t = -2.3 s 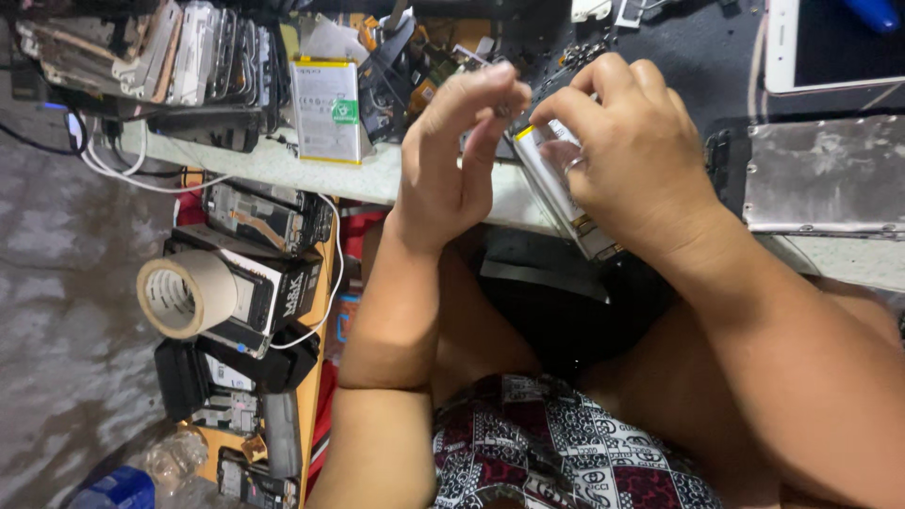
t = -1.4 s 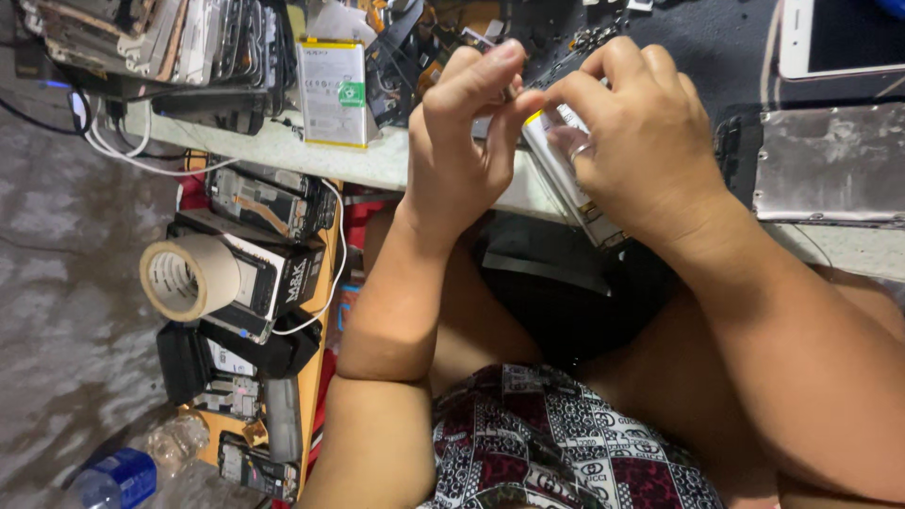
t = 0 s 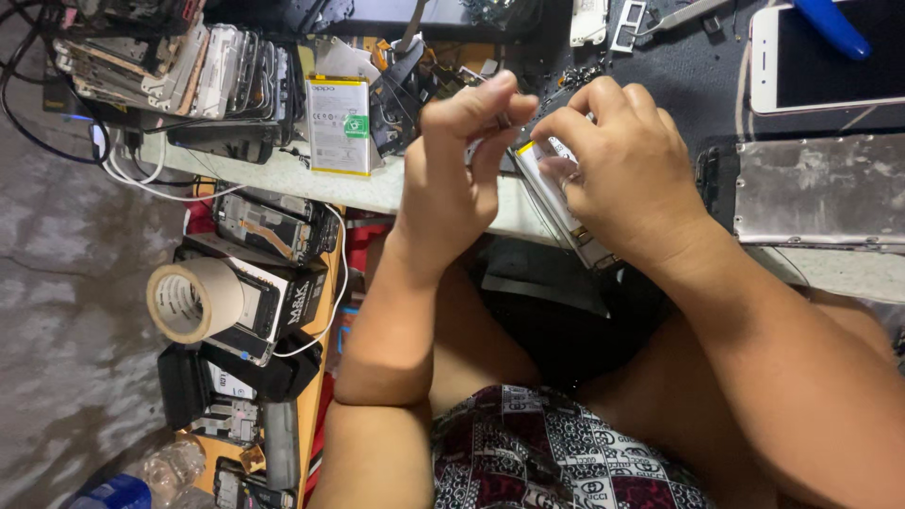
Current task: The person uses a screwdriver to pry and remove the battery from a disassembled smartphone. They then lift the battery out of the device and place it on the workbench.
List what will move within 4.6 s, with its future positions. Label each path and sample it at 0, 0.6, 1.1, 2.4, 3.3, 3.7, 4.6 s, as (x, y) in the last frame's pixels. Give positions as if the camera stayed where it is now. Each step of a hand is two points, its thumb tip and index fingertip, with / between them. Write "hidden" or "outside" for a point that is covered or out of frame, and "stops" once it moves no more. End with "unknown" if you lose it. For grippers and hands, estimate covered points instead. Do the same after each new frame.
red-capped screwdriver: (503, 119) (510, 116) (485, 113) (495, 113) (484, 109) (471, 112) (439, 112)
left hand: (514, 121)/(495, 75) (525, 121)/(511, 77) (515, 118)/(479, 67) (520, 125)/(482, 76) (513, 120)/(457, 76) (508, 122)/(435, 75) (478, 115)/(381, 85)
right hand: (545, 166)/(543, 137) (554, 166)/(533, 126) (553, 163)/(541, 126) (555, 165)/(544, 128) (548, 165)/(541, 126) (542, 168)/(539, 126) (553, 165)/(550, 114)

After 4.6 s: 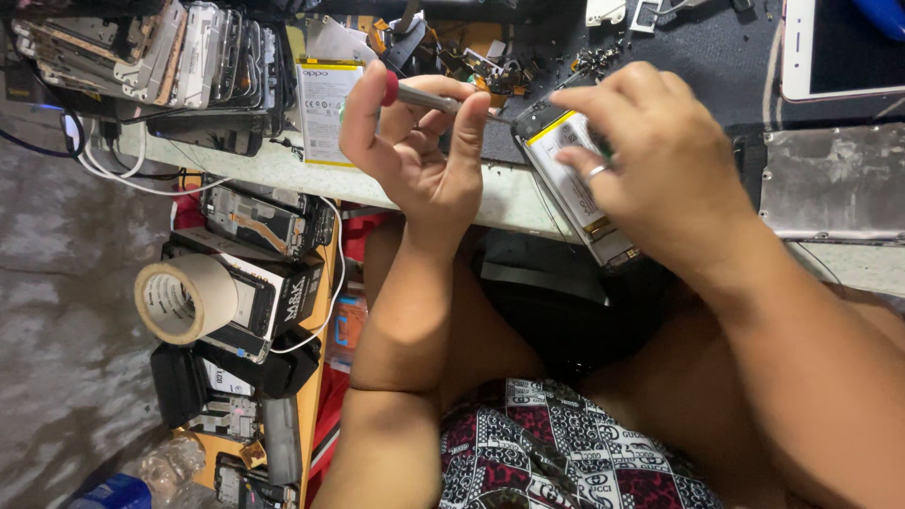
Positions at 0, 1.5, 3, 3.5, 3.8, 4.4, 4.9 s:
red-capped screwdriver: (441, 103) (523, 130) hidden hidden hidden (752, 37) (651, 70)
thin metal pry tool: hidden hidden hidden hidden hidden (554, 23) (421, 91)
left hand: (483, 105)/(378, 74) (538, 133)/(482, 113) unknown
right hand: (563, 160)/(561, 105) (581, 137)/(593, 83) outside outside outside (648, 71)/(637, 61) (582, 115)/(588, 112)

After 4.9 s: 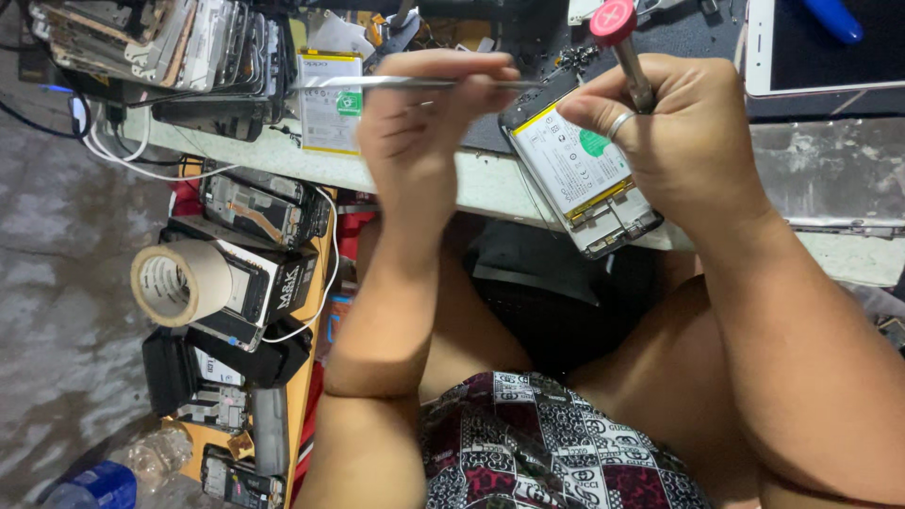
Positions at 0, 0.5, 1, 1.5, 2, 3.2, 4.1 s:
red-capped screwdriver: (632, 68) (611, 68) (586, 77) (580, 75) (564, 75) (559, 76) (574, 65)
thin metal pry tool: (417, 82) (456, 204) (499, 219) (487, 213) (513, 215) (514, 208) (493, 220)
left hand: (484, 89)/(479, 76) (507, 162)/(497, 149) (512, 191)/(515, 174) (515, 176)/(513, 169) (527, 187)/(522, 185) (531, 184)/(523, 185) (520, 180)/(515, 167)
right hand: (569, 109)/(574, 107) (572, 92)/(558, 76) (564, 111)/(549, 83) stops

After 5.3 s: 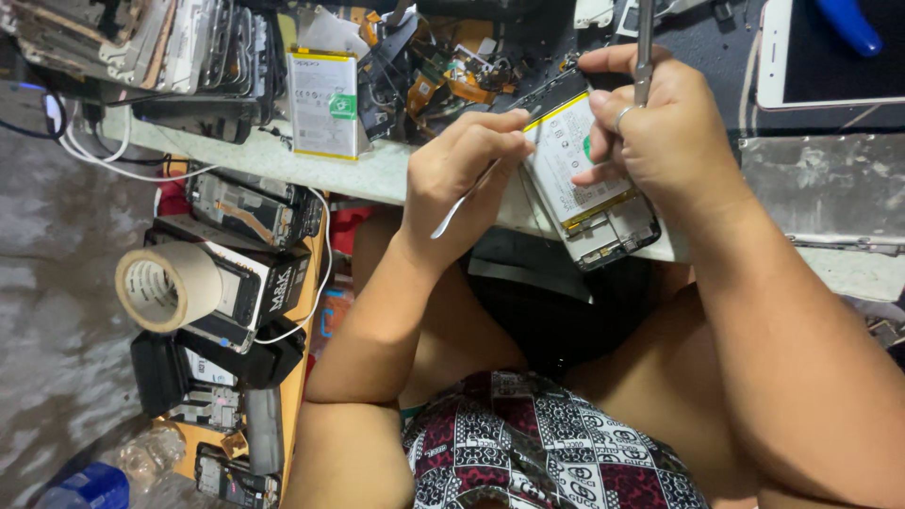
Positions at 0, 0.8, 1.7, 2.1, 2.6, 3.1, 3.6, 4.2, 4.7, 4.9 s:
red-capped screwdriver: (643, 57) (650, 43) (658, 47) (651, 49) (646, 52) (656, 49) (656, 52) (650, 52) (626, 68) (631, 67)
thin metal pry tool: (474, 187) (500, 148) (502, 147) (503, 147) (513, 147) (519, 149) (528, 163) (518, 153) (523, 168) (527, 172)
small black speaker module: (550, 96) (550, 96) (554, 90) (554, 93) (560, 92) (561, 94) (564, 105) (566, 111) (562, 130) (566, 129)
left hand: (526, 143)/(512, 138) (512, 129)/(525, 101) (502, 115)/(511, 108) (512, 116)/(513, 112) (514, 123)/(524, 115) (512, 125)/(528, 116) (518, 136)/(532, 128) (520, 144)/(530, 142) (524, 151)/(535, 151) (529, 152)/(538, 155)
right hand: (596, 96)/(585, 66) (600, 90)/(587, 63) (604, 93)/(586, 73) (609, 91)/(591, 72) (609, 95)/(588, 71) (611, 92)/(590, 69) (609, 94)/(593, 75) (611, 91)/(590, 73) (587, 112)/(567, 106) (589, 115)/(569, 98)

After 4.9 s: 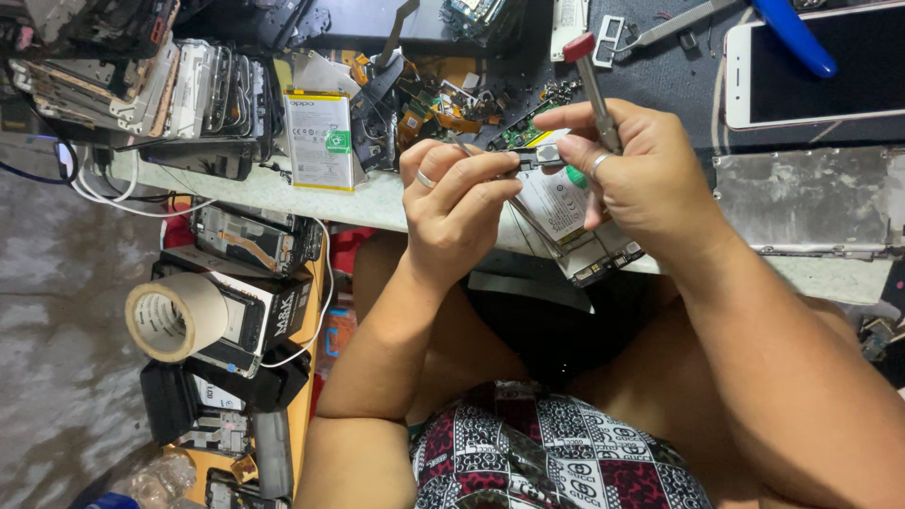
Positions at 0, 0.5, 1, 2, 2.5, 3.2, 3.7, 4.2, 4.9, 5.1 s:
red-capped screwdriver: (595, 98) (597, 97) (583, 115) (660, 67) (663, 65) (687, 19) (648, 11) (635, 15) (646, 12) (610, 18)
small black speaker module: (542, 156) (542, 156) (522, 157) (571, 105) (577, 108) (597, 14) outside outside (560, 10) (562, 12)
right hand: (561, 142)/(542, 127) (562, 143)/(544, 125) (557, 156)/(539, 151) (604, 105)/(593, 87) (610, 104)/(595, 87) (625, 23)/(629, 2) (583, 9)/outside (570, 3)/outside (597, 23)/outside (565, 34)/outside

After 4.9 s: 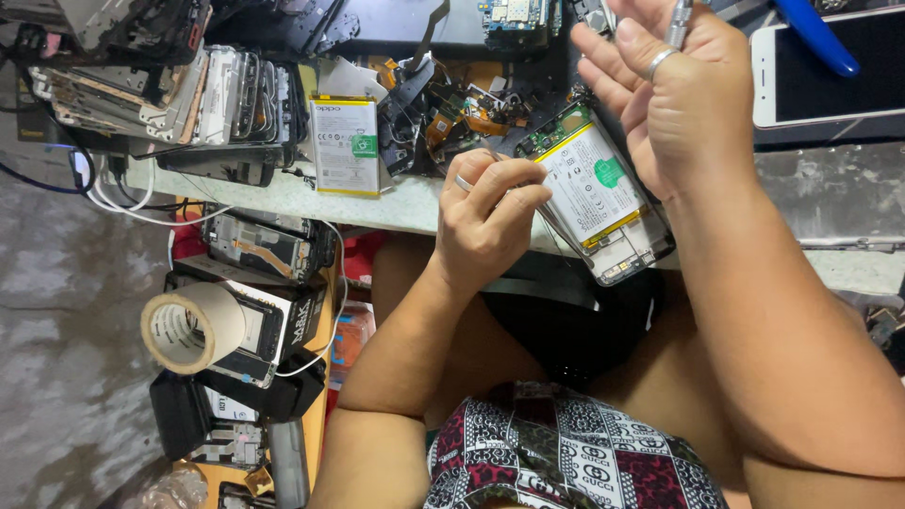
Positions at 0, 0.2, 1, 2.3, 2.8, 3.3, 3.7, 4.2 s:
red-capped screwdriver: (680, 20) (643, 26) (690, 29) (660, 210) (617, 231) (613, 244) (613, 246) (679, 198)
thin metal pry tool: (532, 204) (537, 203) (514, 238) (454, 193) (479, 222) (463, 216) (461, 216) (470, 193)
opened smartphone with battery: (593, 189) (593, 189) (593, 189) (593, 189) (573, 190) (572, 189) (573, 186) (579, 183)
small black speaker module: (594, 17) (597, 19) (612, 29) hidden hidden hidden hidden hidden
left hand: (532, 187)/(542, 188) (532, 187)/(545, 188) (528, 165)/(521, 149) (492, 162)/(482, 140) (511, 177)/(512, 161) (505, 178)/(499, 163) (506, 182)/(503, 168) (507, 159)/(498, 151)
right hand: (633, 30)/outside (600, 40)/(587, 0) (654, 3)/outside (612, 193)/(601, 168) (609, 237)/(596, 196) (612, 252)/(597, 214) (609, 251)/(601, 216) (630, 187)/(640, 163)

